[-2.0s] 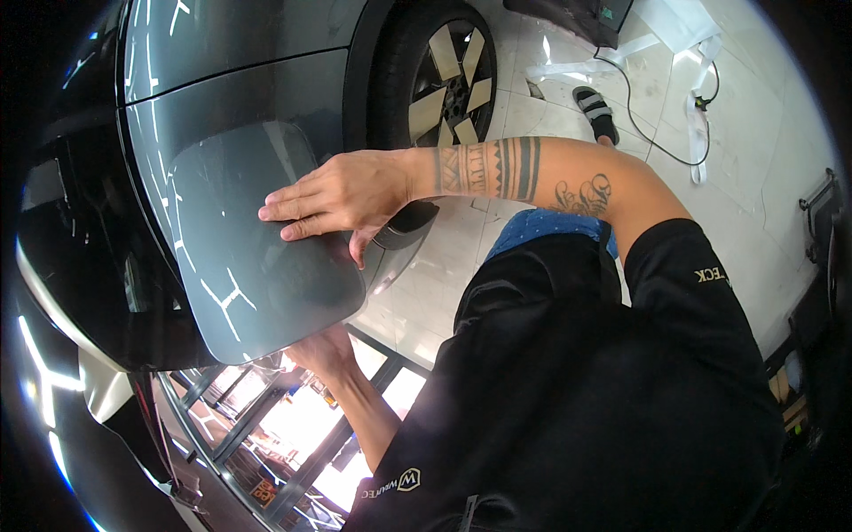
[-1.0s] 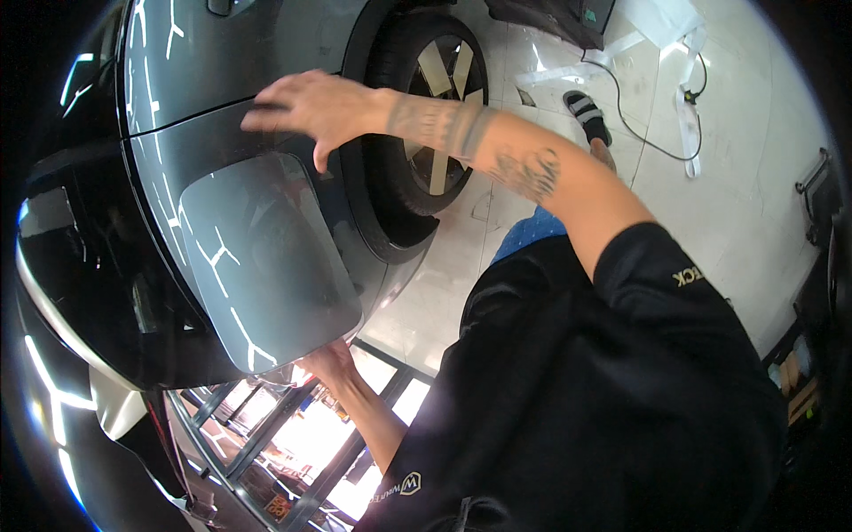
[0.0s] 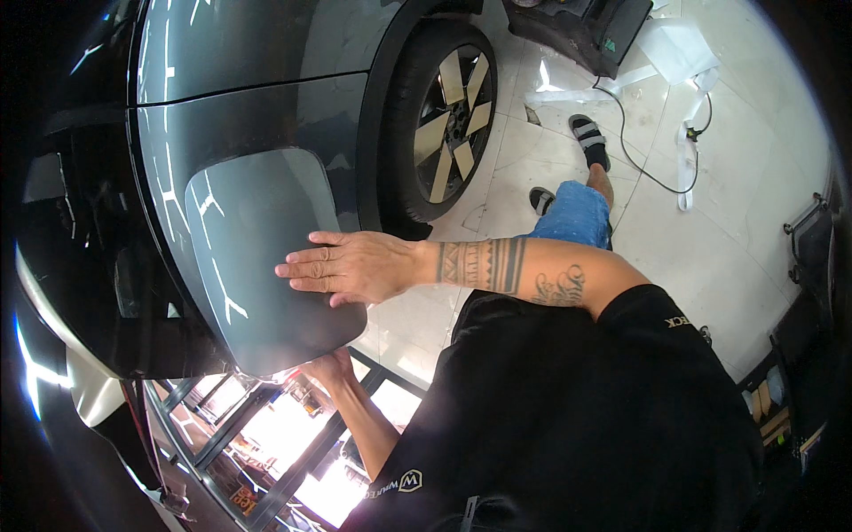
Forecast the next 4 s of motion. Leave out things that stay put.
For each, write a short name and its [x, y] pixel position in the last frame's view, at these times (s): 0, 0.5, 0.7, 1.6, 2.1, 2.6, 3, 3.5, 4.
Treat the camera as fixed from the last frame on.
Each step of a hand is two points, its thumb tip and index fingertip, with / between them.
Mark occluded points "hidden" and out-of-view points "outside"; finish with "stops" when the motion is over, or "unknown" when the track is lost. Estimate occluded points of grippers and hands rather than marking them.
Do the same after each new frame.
gray car charging port flap: [273, 259] [276, 256] [284, 260] [277, 236] [265, 235] [268, 223] [267, 220] [266, 216] [275, 207]
left hand: [295, 327]/[291, 307] [300, 323]/[297, 298] [325, 306]/[314, 296] [314, 321]/[317, 308] [327, 319]/[313, 299] [328, 319]/[319, 297] [328, 319]/[320, 294] [328, 317]/[317, 292] [336, 322]/[321, 294]
right hand: [336, 308]/[290, 280] [333, 278]/[325, 253] [380, 292]/[376, 279] [437, 264]/[438, 255] [442, 278]/[439, 271] [446, 248]/[428, 253] [441, 246]/[421, 251] [443, 254]/[423, 252] [469, 244]/[453, 244]

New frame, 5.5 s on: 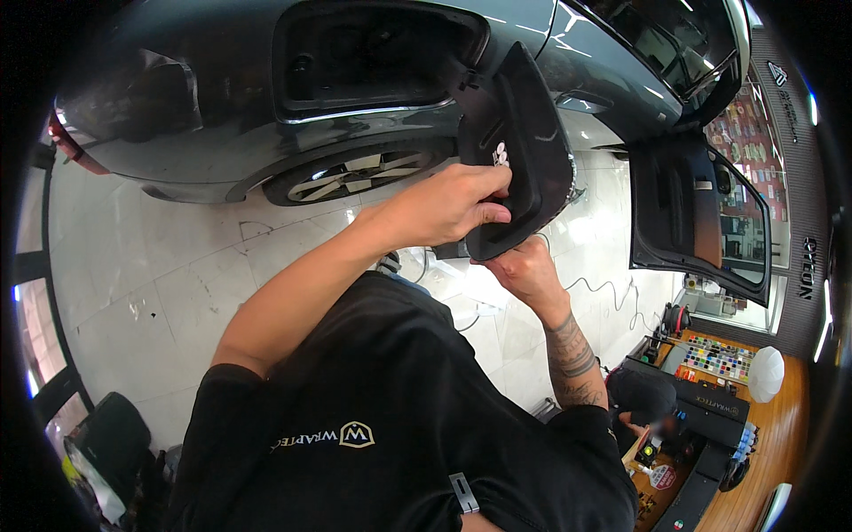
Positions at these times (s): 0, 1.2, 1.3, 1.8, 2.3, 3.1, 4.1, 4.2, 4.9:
gray car charging port flap: [520, 150] [527, 152] [526, 152] [528, 152] [529, 148] [539, 159] [480, 156] [490, 162] [545, 179]
teal heat gun: [517, 205] [517, 205] [517, 205] [517, 205] [517, 205] [517, 205] [509, 207] [494, 212] [475, 334]
left hand: [508, 222]/[495, 198] [517, 223]/[503, 202] [514, 222]/[500, 200] [515, 222]/[504, 201] [518, 224]/[503, 202] [497, 215]/[491, 204] [481, 266]/[455, 246] [487, 291]/[468, 270] [508, 256]/[516, 240]
right hand: [487, 260]/[490, 256] [488, 267]/[496, 268] [491, 266]/[497, 259] [497, 261]/[502, 249] [484, 266]/[491, 250] [497, 236]/[496, 241] [504, 225]/[512, 217] [488, 231]/[497, 225] [460, 356]/[462, 354]

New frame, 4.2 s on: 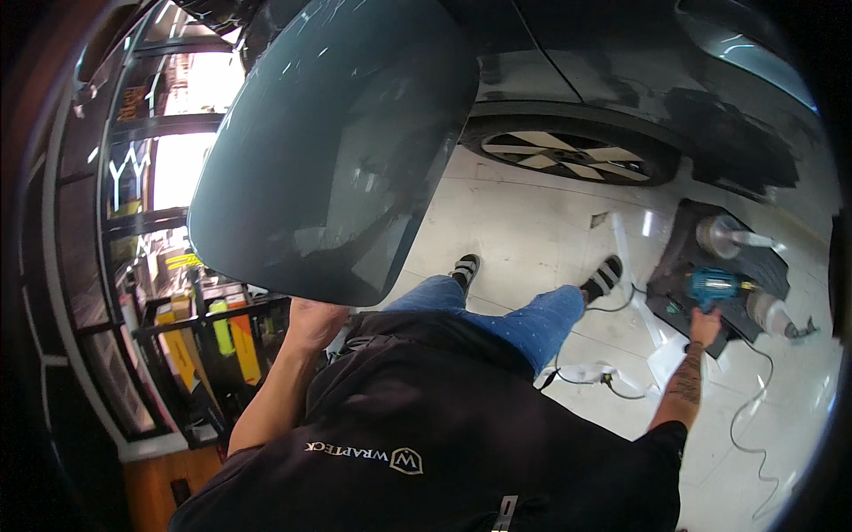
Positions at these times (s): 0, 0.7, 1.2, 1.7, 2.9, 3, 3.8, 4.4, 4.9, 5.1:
gray car charging port flap: [335, 149] [356, 174] [353, 178] [353, 176] [342, 175] stops
teal heat gun: [715, 286] [521, 393] [473, 394] [450, 382] [268, 292] [264, 291] [267, 225] [271, 228] [265, 242] [257, 252]
left hand: [352, 299]/[346, 266] [403, 287]/[407, 273] [401, 284]/[403, 276] [404, 284]/[401, 275] [374, 257]/[391, 260] [362, 271]/[382, 274] [295, 212]/[332, 225] [298, 212]/[336, 225] [291, 233]/[330, 235] [287, 254]/[318, 238]
right hand: [699, 307]/[715, 308] [510, 398]/[519, 400] [470, 403]/[485, 405] [455, 399]/[476, 399] [319, 315]/[336, 314] [317, 313]/[331, 311] [404, 361]/[426, 360] [439, 377]/[462, 377] [479, 376]/[501, 369] [480, 349]/[495, 344]

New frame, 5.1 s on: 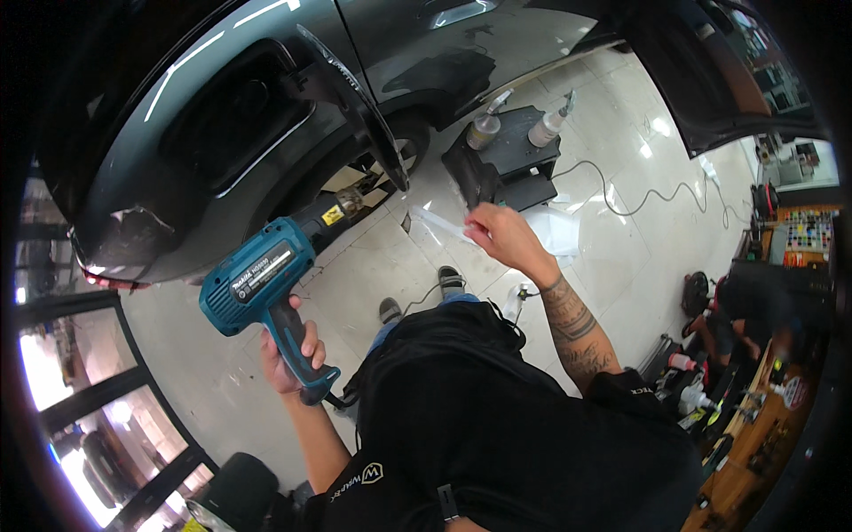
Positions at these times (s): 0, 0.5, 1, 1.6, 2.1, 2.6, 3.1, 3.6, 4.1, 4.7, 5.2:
gray car charging port flap: [359, 109] [357, 104] [356, 111] [364, 109] [367, 105] [360, 106] [378, 104] [379, 101] [389, 102] [336, 93] [336, 93]
teal heat gun: [266, 270] [237, 334] [273, 206] [304, 185] [315, 184] [315, 188] [336, 176] [351, 171] [365, 167] [218, 263] [221, 262]
left hand: [264, 338]/[284, 295] [291, 359]/[273, 330] [372, 225]/[332, 201] [388, 228]/[354, 191] [388, 224]/[356, 198] [388, 229]/[363, 177] [388, 227]/[365, 169] [382, 227]/[361, 172] [381, 224]/[365, 173] [235, 339]/[250, 276] [234, 337]/[260, 281]
right hand: [468, 236]/[471, 224] [422, 194]/[421, 181] [424, 186]/[417, 178] [417, 193]/[425, 182] [415, 192]/[429, 187] [424, 190]/[429, 182] [424, 191]/[435, 187] [426, 188]/[425, 183] [420, 189]/[433, 192] [462, 190]/[462, 190] [439, 137]/[417, 129]

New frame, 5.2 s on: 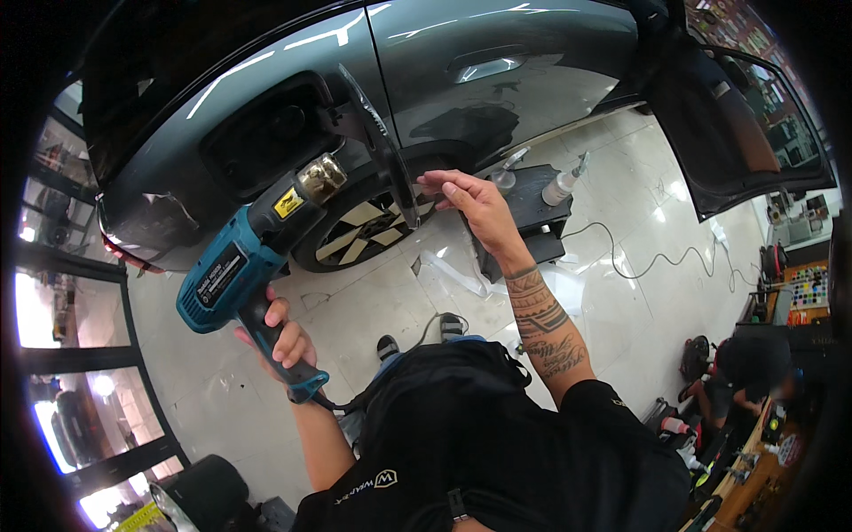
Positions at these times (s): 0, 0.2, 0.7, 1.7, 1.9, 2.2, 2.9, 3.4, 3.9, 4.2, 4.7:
teal heat gun: [240, 262] [249, 272] [253, 293] [257, 297] [253, 295] [243, 296] [264, 282] [336, 219] [349, 221] [338, 220] [331, 218]
left hand: [237, 330]/[270, 286] [245, 340]/[278, 291] [244, 359]/[280, 315] [256, 365]/[288, 315] [256, 365]/[287, 313] [250, 367]/[278, 312] [348, 296]/[314, 256] [373, 211]/[373, 170] [344, 203]/[381, 174] [391, 233]/[372, 173] [402, 246]/[354, 170]
right hand: [447, 186]/[429, 176] [458, 190]/[440, 183] [467, 220]/[455, 222] [491, 239]/[480, 241] [494, 240]/[482, 241] [490, 238]/[479, 241] [453, 187]/[442, 192] [392, 112]/[397, 134] [384, 114]/[383, 128] [385, 124]/[393, 135] [401, 166]/[409, 171]

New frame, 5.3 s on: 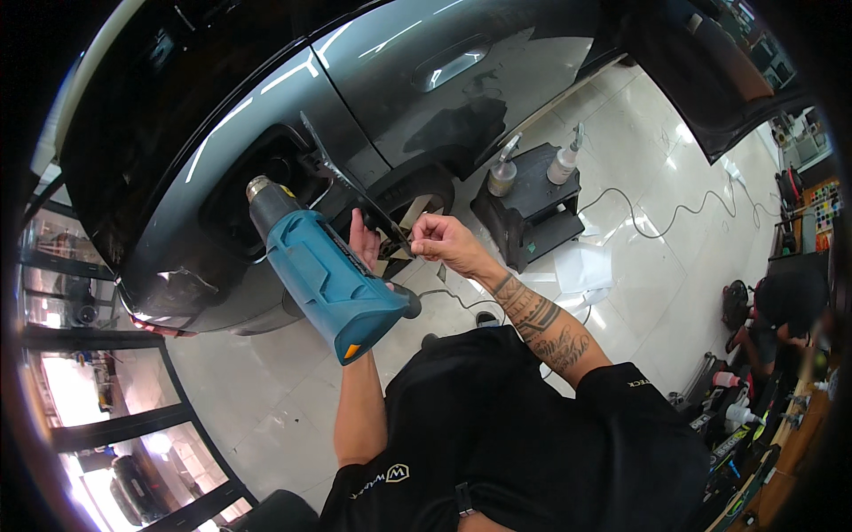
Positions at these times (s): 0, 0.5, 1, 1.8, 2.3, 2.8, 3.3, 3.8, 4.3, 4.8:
gray car charging port flap: [355, 190] [363, 196] [353, 195] [350, 193] [352, 191] [347, 191] [350, 193] [345, 189] stops
right hand: [410, 246]/[420, 246] [419, 250]/[413, 243] [413, 260]/[417, 249] [410, 256]/[423, 251] [413, 246]/[421, 241] [406, 248]/[420, 237] [396, 213]/[402, 239] [393, 224]/[407, 232] [385, 212]/[396, 219] [368, 195]/[396, 206]

